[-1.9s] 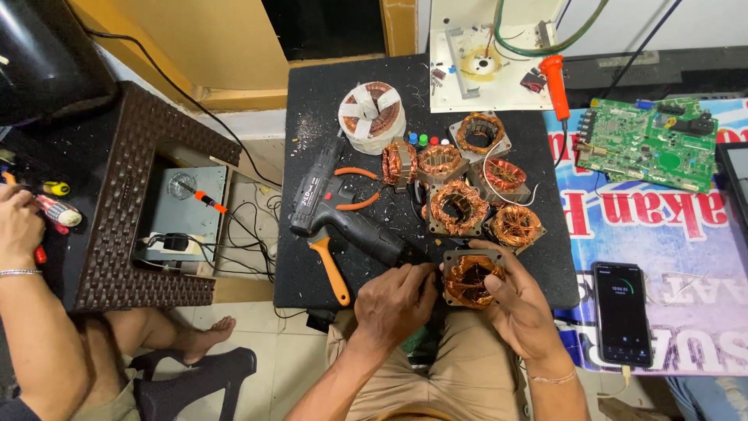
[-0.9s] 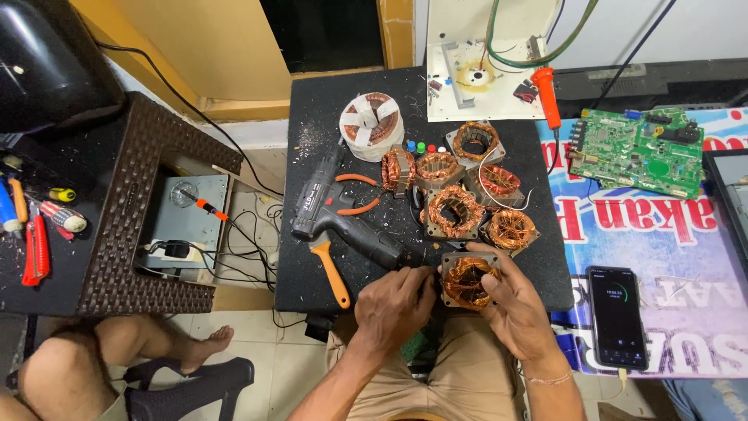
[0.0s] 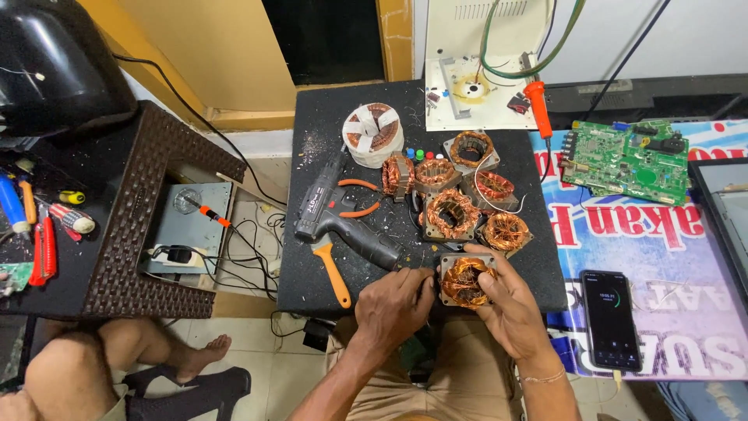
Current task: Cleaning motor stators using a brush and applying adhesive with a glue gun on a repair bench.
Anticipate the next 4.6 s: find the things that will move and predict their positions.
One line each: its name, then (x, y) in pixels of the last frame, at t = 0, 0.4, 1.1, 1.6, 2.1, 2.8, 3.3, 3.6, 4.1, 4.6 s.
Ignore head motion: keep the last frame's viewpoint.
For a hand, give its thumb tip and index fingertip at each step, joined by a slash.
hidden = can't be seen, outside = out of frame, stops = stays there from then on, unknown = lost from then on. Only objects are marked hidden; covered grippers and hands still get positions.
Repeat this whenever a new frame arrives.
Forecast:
left hand: (428, 277)/(428, 278) (431, 283)/(431, 284) (438, 302)/(431, 303) (425, 288)/(431, 295) (425, 283)/(428, 284) (451, 301)/(457, 295) (464, 299)/(468, 288) (454, 290)/(457, 285) (457, 296)/(459, 287) (467, 286)/(461, 280)

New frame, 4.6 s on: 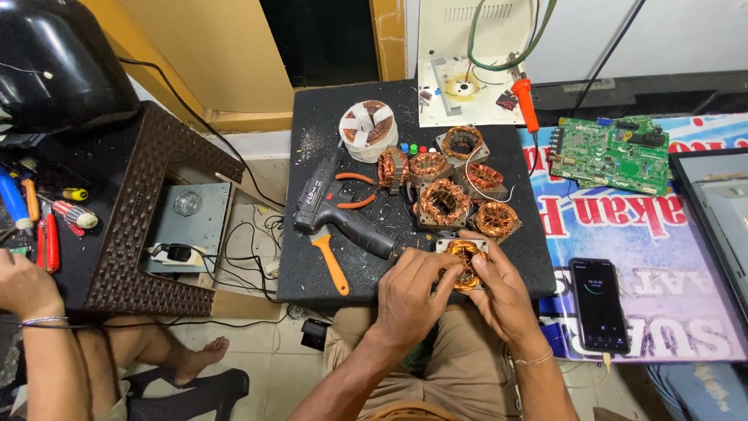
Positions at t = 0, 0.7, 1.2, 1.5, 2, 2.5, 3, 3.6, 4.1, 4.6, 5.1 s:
orange-handled paintbrush: (323, 246) (323, 246) (323, 246) (323, 246) (323, 246) (323, 246) (323, 246) (323, 246) (321, 246) (307, 249) (297, 256)
left hand: (460, 265)/(453, 259) (453, 263)/(453, 261) (453, 260)/(454, 258) (461, 263)/(463, 259) (457, 263)/(462, 264) (451, 264)/(453, 265) (457, 269)/(459, 266) (421, 268)/(429, 258) (331, 264)/(310, 239) (304, 272)/(301, 247) (289, 268)/(301, 250)

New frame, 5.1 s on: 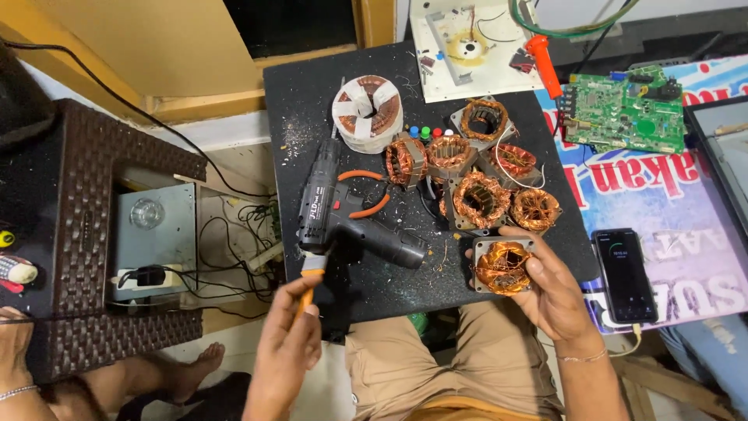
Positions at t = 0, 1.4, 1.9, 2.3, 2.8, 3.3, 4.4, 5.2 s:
square stator with golden copper windings: (503, 264) (510, 261) (512, 266) (513, 266) (523, 274) (500, 280) (495, 278) (492, 210)
orange-handled paintbrush: (310, 281) (464, 314) (436, 291) (436, 306) (424, 310) (433, 309) (306, 255) (316, 228)
left hand: (311, 306)/(318, 279) (458, 345)/(469, 307) (439, 331)/(443, 303) (441, 344)/(442, 315) (424, 347)/(429, 330) (435, 338)/(438, 336) (307, 291)/(321, 282) (306, 258)/(304, 251)
right hand: (526, 262)/(500, 230) (547, 270)/(518, 238) (547, 274)/(520, 238) (544, 272)/(521, 244) (559, 275)/(524, 246) (531, 252)/(487, 252) (515, 243)/(472, 252) (483, 213)/(467, 173)

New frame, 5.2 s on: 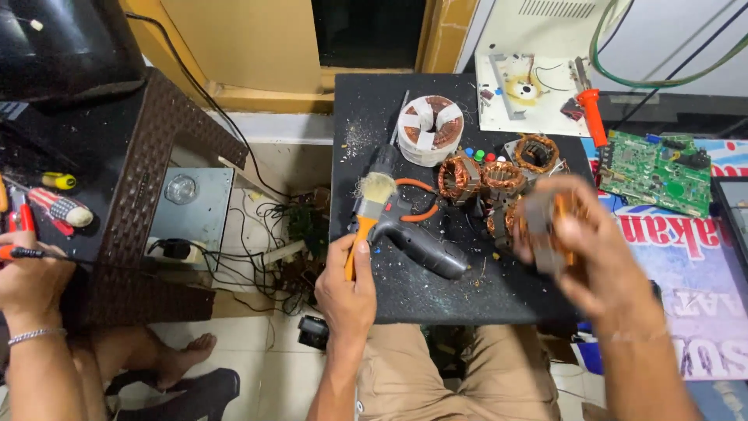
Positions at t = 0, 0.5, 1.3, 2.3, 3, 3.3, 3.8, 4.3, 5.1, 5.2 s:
square stator with golden copper windings: (550, 230) (500, 109) (481, 118) stops
orange-handled paintbrush: (366, 225) (365, 227) (372, 228) (390, 237) (393, 235) (392, 237) (389, 239) (399, 242) (488, 147) (486, 140)
left hand: (360, 247)/(357, 242) (359, 249)/(357, 242) (365, 252)/(363, 246) (383, 259)/(379, 250) (386, 259)/(382, 250) (387, 260)/(381, 251) (381, 262)/(377, 252) (390, 265)/(380, 248) (481, 110)/(462, 139) (469, 111)/(468, 133)
right hand: (559, 226)/(537, 192) (476, 110)/(501, 82) (478, 126)/(497, 90) (624, 234)/(615, 226) (613, 243)/(603, 231) (603, 242)/(600, 229) (594, 236)/(594, 224) (599, 239)/(594, 226) (590, 231)/(584, 219) (587, 226)/(591, 210)

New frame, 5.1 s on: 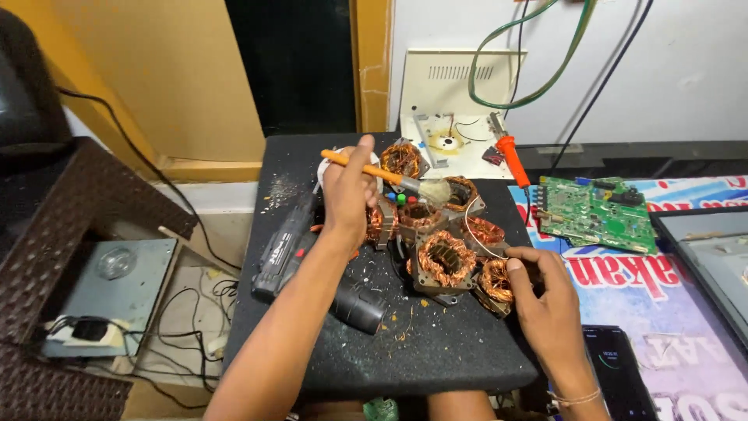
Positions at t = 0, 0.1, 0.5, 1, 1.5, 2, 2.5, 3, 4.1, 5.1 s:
orange-handled paintbrush: (387, 175) (386, 170) (354, 164) (353, 184) stops
square stator with dark brown windings: (460, 195) (460, 195) (460, 195) (453, 189) (455, 188) (461, 176) (451, 176) stops
reddish stator with white lead wire: (484, 235) (484, 235) (484, 235) (484, 235) (484, 235) (484, 235) (484, 235) (484, 235) (478, 224) (502, 189)
left hand: (371, 139)/(360, 170) (362, 142)/(368, 165) (337, 143)/(347, 161) (331, 154)/(350, 171) (330, 156)/(345, 171) (330, 158)/(346, 172) (332, 158)/(350, 172) (329, 153)/(340, 173) stops
right hand: (515, 259)/(510, 249) (511, 255)/(515, 238) (445, 168)/(447, 175) (458, 166)/(459, 170) (449, 174)/(451, 168) (473, 161)/(477, 158) (476, 161)/(475, 156) (472, 172)/(486, 185) (457, 235)/(460, 230) (526, 141)/(478, 166)

